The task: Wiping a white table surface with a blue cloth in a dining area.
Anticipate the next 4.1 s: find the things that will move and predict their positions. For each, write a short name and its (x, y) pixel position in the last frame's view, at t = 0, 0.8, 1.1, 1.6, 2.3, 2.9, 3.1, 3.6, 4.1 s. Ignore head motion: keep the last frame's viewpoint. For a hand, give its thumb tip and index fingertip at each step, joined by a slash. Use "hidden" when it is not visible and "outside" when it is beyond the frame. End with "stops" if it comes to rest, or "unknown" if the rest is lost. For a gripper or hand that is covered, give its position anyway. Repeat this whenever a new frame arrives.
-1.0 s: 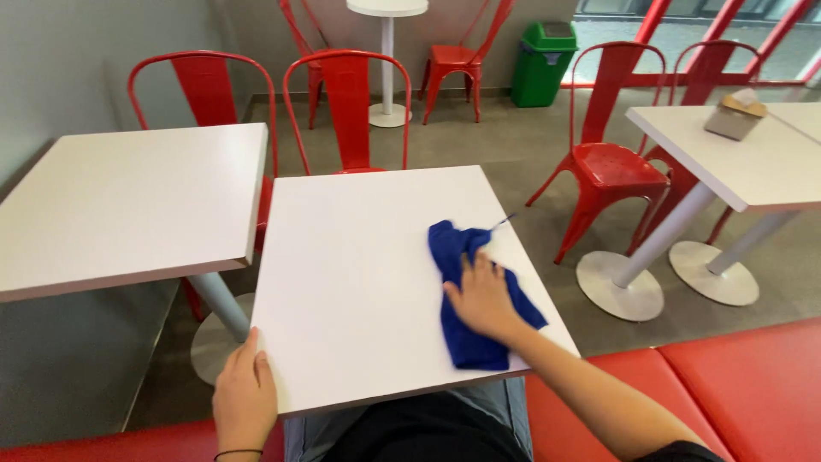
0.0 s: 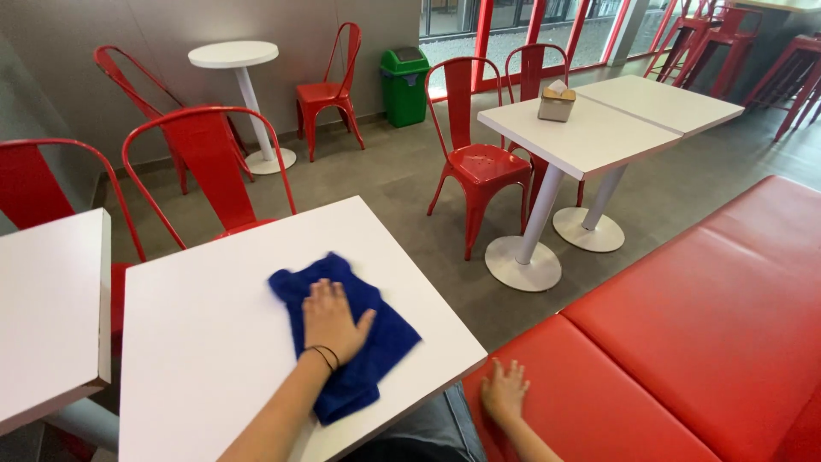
blue cleaning cloth: (341, 334) (339, 349) (273, 415) (286, 392) (276, 403) (271, 277) (262, 249) (308, 383) (211, 396)
left hand: (367, 314)/(328, 284) (357, 328)/(321, 297) (302, 443)/(264, 387) (313, 375)/(275, 343) (237, 441)/(220, 435) (322, 277)/(276, 256) (303, 237)/(251, 228) (335, 393)/(301, 345) (259, 367)/(203, 342)
right hand: (483, 376)/(498, 358) (483, 291)/(486, 282) outside/(327, 401) (298, 448)/(299, 382) (405, 341)/(405, 300) (403, 319)/(433, 271) (401, 312)/(428, 261) (412, 303)/(443, 261) (413, 314)/(431, 276)

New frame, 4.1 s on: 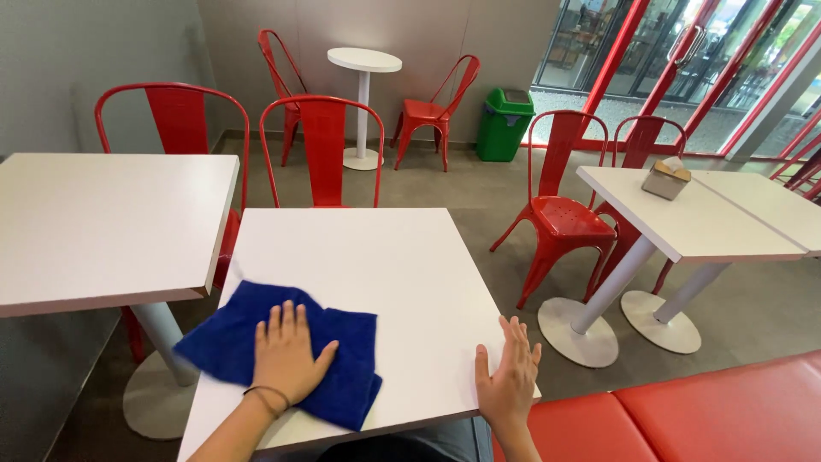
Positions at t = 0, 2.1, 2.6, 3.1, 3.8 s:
blue cleaning cloth: (289, 350) (338, 375) (414, 256) (451, 360) (457, 255)
right hand: (480, 345)/(507, 317) (309, 427)/(292, 388) (393, 253)/(399, 235) (419, 374)/(410, 340) (430, 251)/(443, 233)

